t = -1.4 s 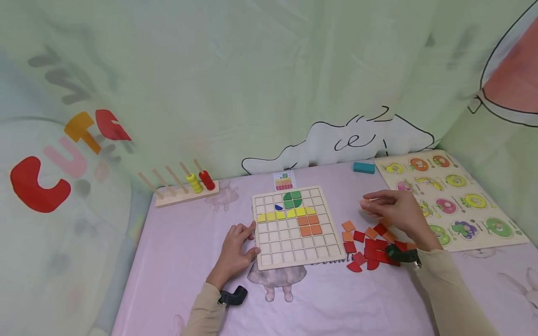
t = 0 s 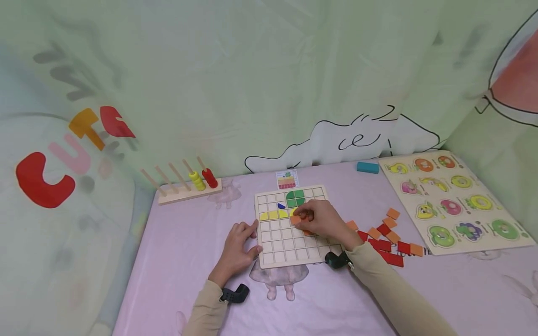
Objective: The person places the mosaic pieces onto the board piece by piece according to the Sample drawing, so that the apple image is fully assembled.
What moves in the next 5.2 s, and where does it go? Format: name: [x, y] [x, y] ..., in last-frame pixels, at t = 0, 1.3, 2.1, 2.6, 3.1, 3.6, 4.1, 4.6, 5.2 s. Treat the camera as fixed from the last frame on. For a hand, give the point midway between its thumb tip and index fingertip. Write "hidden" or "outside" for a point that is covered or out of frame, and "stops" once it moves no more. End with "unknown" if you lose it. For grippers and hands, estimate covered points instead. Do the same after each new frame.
orange square tile: [352, 226] hidden [354, 227] [342, 209] [307, 219] [301, 229] [298, 231] stops
right hand: [308, 221] [357, 220] [363, 226] [351, 208] [323, 220] [314, 230] [311, 231] [310, 231] [358, 224]

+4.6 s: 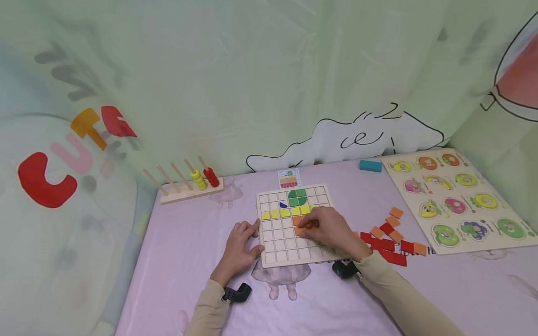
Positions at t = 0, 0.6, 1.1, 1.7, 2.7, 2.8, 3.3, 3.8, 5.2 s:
orange square tile: [354, 236] [354, 236] [353, 235] [345, 212] [293, 217] [291, 219] [287, 222] stops
right hand: [312, 230] [360, 223] [363, 235] [353, 210] [306, 218] [304, 220] [300, 223] [300, 222] [386, 230]

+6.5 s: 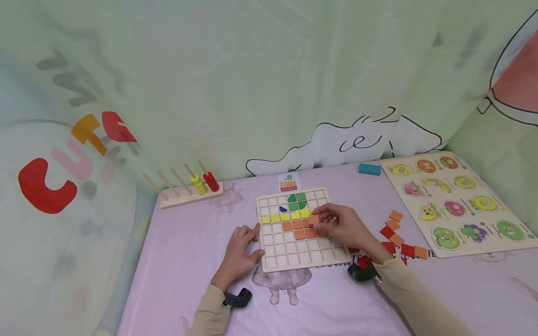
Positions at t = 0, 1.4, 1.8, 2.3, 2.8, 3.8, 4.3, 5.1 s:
orange square tile: [314, 219] [288, 235] stops
orange square tile: [396, 216] [396, 216] [396, 216] [396, 216] [396, 217] [323, 207] [286, 217] [278, 227]
right hand: [326, 221] [302, 236] [319, 227] [402, 214] [408, 217] [336, 206] [300, 218] [293, 225]

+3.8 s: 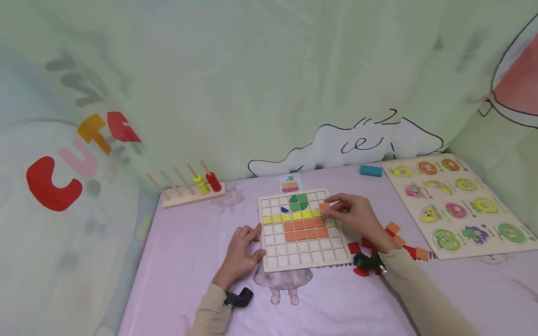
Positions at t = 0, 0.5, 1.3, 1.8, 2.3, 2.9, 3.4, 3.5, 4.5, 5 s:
orange square tile: [324, 207] [287, 218] [279, 227] stops
orange square tile: [393, 229] [393, 229] [393, 229] [393, 229] [393, 229] [393, 229] [394, 228] [394, 228] [346, 209] [294, 225]
right hand: [337, 207] [301, 219] [294, 226] [290, 227] [304, 222] [402, 223] [407, 230] [408, 230] [358, 209] [308, 225]

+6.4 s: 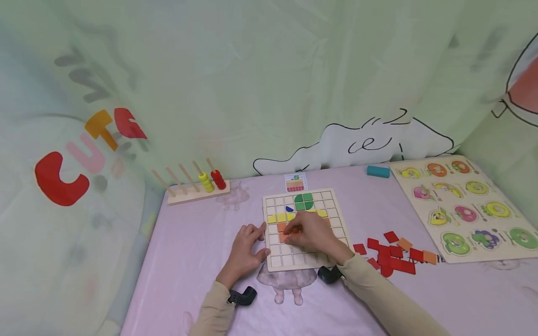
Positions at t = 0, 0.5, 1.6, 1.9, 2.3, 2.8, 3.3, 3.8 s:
orange square tile: [404, 244] [404, 244] [402, 243] [401, 243] [405, 245] [380, 219] [310, 213] [276, 227]
right hand: [297, 237] [293, 231] [408, 238] [408, 240] [411, 244] [386, 218] [322, 215] [288, 229]

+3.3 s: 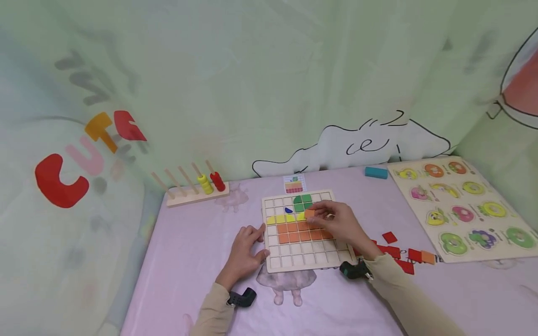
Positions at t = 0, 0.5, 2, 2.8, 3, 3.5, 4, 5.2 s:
orange square tile: [309, 214] [276, 228] [272, 230] stops
orange square tile: [428, 258] [428, 258] [428, 258] [428, 257] [428, 257] [428, 256] [410, 246] [292, 231]
right hand: [321, 216] [287, 230] [280, 229] [371, 224] [412, 241] [431, 256] [417, 244] [305, 232]

